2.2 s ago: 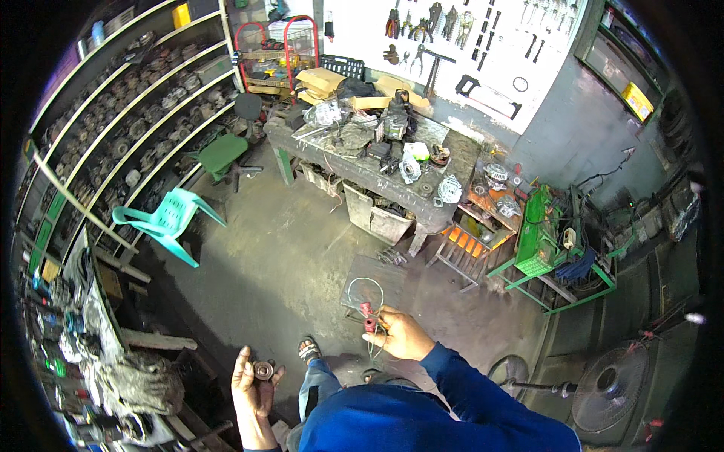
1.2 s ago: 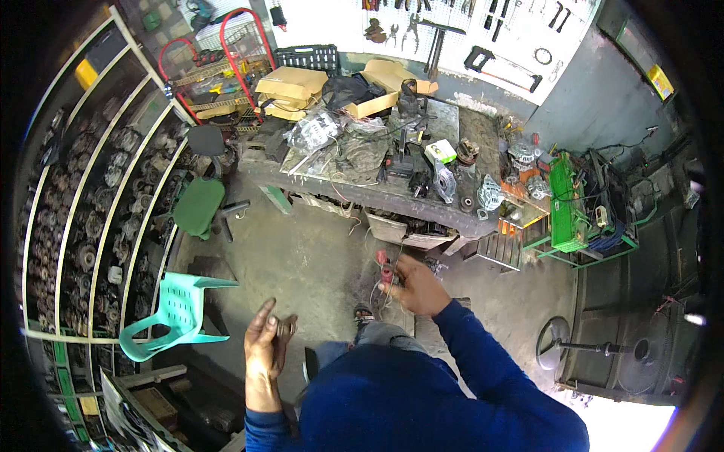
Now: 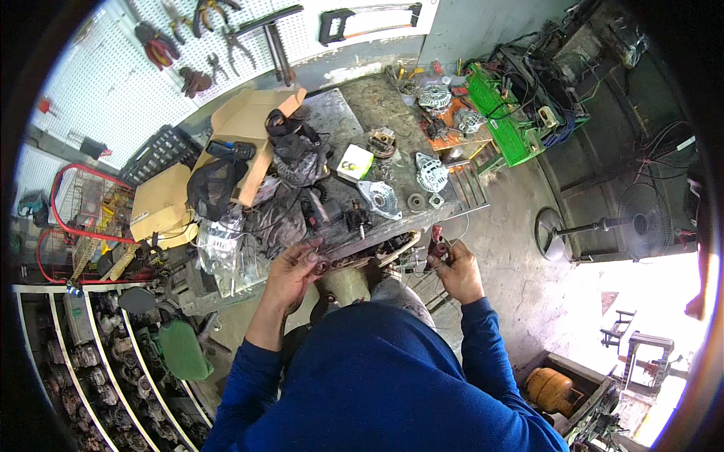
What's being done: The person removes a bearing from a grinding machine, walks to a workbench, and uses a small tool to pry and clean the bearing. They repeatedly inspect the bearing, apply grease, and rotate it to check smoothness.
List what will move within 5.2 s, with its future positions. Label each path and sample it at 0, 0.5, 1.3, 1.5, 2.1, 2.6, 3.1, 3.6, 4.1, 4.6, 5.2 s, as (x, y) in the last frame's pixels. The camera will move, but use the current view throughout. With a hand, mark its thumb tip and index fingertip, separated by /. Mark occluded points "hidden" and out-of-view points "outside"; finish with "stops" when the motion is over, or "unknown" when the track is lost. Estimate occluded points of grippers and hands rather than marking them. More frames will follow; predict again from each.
small round ball bearing: (320, 267) (385, 216) (377, 191) (361, 193) (378, 179) (383, 185) (387, 191) (382, 209) (411, 190) (391, 192) (423, 271)
red-handled test probe with wire: (438, 245) (481, 226) (471, 226) (466, 227) (460, 226) (457, 229) (454, 231) (455, 233) (457, 232) (448, 217) (436, 358)
left hand: (313, 254)/(314, 240) (378, 210)/(380, 202) (367, 174)/(377, 170) (355, 169)/(369, 169) (362, 168)/(375, 163) (368, 174)/(379, 168) (372, 181)/(379, 174) (381, 190)/(389, 182) (390, 197)/(401, 172) (378, 187)/(387, 178) (422, 257)/(437, 255)
right hand: (430, 259)/(441, 255) (472, 237)/(482, 235) (464, 238)/(476, 236) (457, 238)/(469, 237) (452, 239)/(461, 233) (449, 241)/(460, 236) (447, 244)/(454, 240) (447, 244)/(458, 241) (450, 244)/(462, 242) (438, 229)/(446, 225) (423, 362)/(428, 365)

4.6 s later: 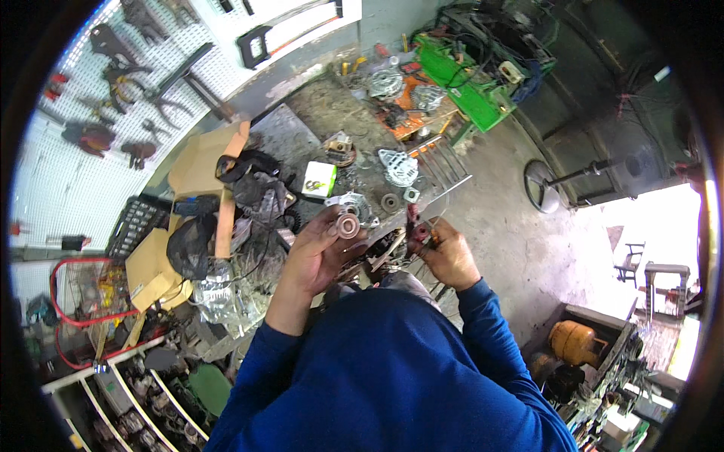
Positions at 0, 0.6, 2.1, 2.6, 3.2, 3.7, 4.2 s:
small round ball bearing: (347, 226) (403, 290) outside outside outside outside outside
red-handled test probe with wire: (417, 228) (449, 376) outside outside outside outside outside
left hand: (331, 227)/(340, 210) (398, 279)/(414, 270) outside outside outside outside outside
right hand: (408, 246)/(417, 238) (425, 370)/(432, 369) outside outside outside stops

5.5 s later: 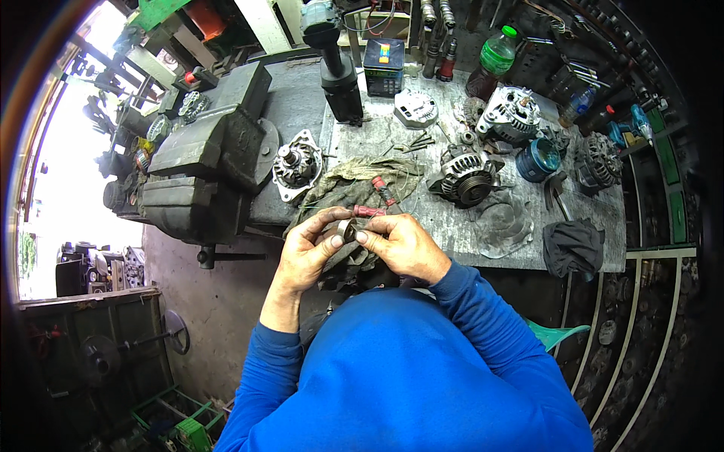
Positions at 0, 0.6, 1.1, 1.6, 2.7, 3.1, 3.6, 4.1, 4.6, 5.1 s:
small round ball bearing: (347, 232) (347, 231) (347, 223) (346, 221) (362, 229) (360, 235) stops
left hand: (343, 240)/(345, 211) (343, 244)/(346, 211) (337, 235)/(339, 207) (341, 231)/(339, 204) (364, 246)/(358, 211) (356, 246)/(359, 215) (357, 249)/(358, 221) (360, 255)/(357, 223) (363, 247)/(352, 215) (360, 251)/(358, 215)
right hand: (358, 238)/(362, 239) (356, 237)/(357, 233) (354, 230)/(356, 224) (356, 227)/(358, 220) (377, 235)/(380, 230) (377, 235)/(387, 237) (369, 239)/(377, 239) (370, 244)/(377, 241) (379, 229)/(380, 223) (373, 241)/(378, 237)

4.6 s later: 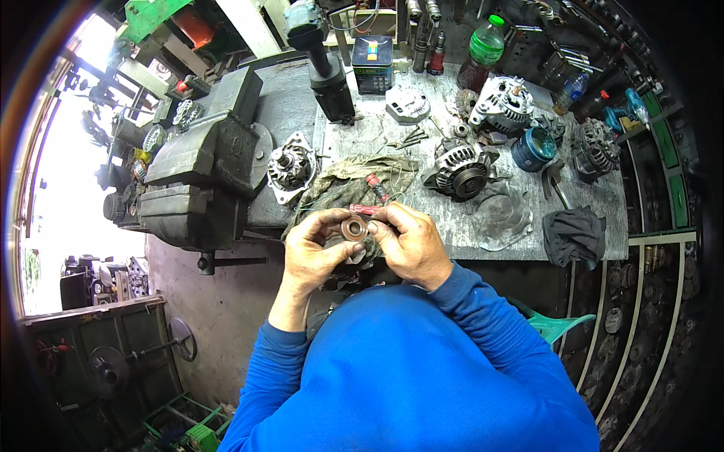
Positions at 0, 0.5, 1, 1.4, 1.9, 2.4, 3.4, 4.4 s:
left hand: (359, 246)/(346, 214) (356, 250)/(352, 214) (352, 252)/(349, 214) (350, 255)/(349, 222) (352, 251)/(345, 219) (350, 245)/(344, 214) (347, 245)/(355, 222) (341, 229)/(351, 211)
right hand: (373, 227)/(375, 221) (368, 239)/(374, 235) (365, 239)/(372, 245) (363, 243)/(364, 245) (363, 237)/(368, 235) (362, 237)/(367, 237) (363, 246)/(369, 251) (364, 230)/(368, 228)

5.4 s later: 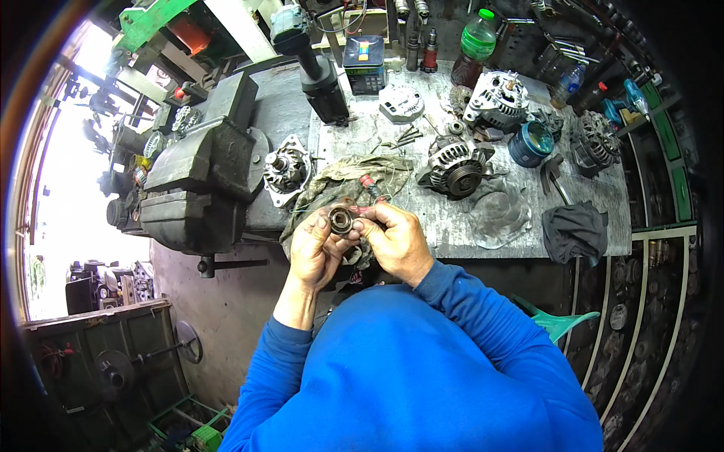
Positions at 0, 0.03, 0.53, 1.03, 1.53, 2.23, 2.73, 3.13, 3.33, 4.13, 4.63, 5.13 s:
small round ball bearing: (340, 219) (340, 220) (331, 217) (318, 223) (293, 224) (288, 227) (325, 227) (330, 231) (332, 233) (340, 246) (344, 237) (347, 249)
small metal blade tool: hidden hidden (392, 206) hidden hidden hidden hidden (417, 227) stops
brown bearing seal ring: hidden hidden hidden (367, 192) (367, 192) (349, 208) (333, 222) (332, 229) (333, 233) (341, 246) (346, 237) (348, 249)
left hand: (317, 215)/(343, 205) (317, 215)/(342, 204) (308, 215)/(334, 203) (295, 222)/(319, 210) (271, 228)/(293, 220) (267, 238)/(289, 218) (308, 233)/(318, 225) (317, 236)/(325, 228) (319, 236)/(327, 230) (328, 237)/(339, 241) (334, 224)/(343, 232) (344, 235)/(348, 242)
right hand: (357, 223)/(361, 220) (358, 222)/(362, 219) (382, 207)/(386, 208) (397, 187)/(397, 168) (370, 186)/(371, 178) (367, 188)/(369, 180) (340, 216)/(339, 212) (337, 224)/(339, 216) (338, 225)/(340, 220) (345, 240)/(351, 246) (351, 227)/(352, 235) (351, 238)/(356, 248)

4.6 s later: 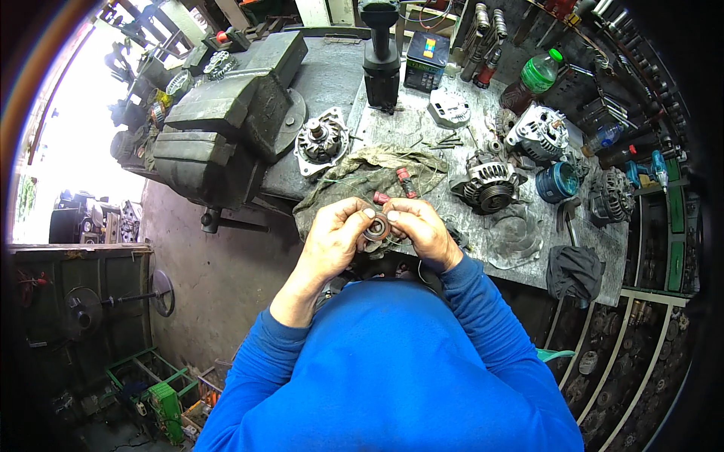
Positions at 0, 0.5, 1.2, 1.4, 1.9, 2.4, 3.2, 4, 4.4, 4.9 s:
small round ball bearing: (377, 227) (376, 240) (383, 218) (389, 213) (387, 214) (386, 212) (385, 209) (388, 242) (386, 206) (372, 209)
small metal blade tool: (457, 237) (457, 237) (457, 237) (457, 237) (457, 237) (457, 237) (457, 237) (457, 237) (457, 237) (420, 213)
brown bearing seal ring: (377, 227) (376, 239) (382, 218) (389, 213) (387, 214) (386, 212) (385, 209) hidden hidden hidden
left hand: (371, 211)/(377, 221) (379, 225)/(380, 233) (377, 206)/(380, 221) (383, 212)/(385, 222) (379, 217)/(382, 224) (378, 214)/(382, 224) (375, 213)/(370, 232) (387, 228)/(373, 242) (370, 204)/(382, 205) (363, 205)/(372, 203)
right hand: (386, 218)/(383, 227) (382, 229)/(384, 240) (389, 218)/(388, 222) (398, 211)/(385, 215) (394, 221)/(376, 209) (399, 216)/(385, 217) (397, 216)/(389, 206) (389, 225)/(395, 239) (396, 216)/(390, 195) (425, 216)/(432, 201)

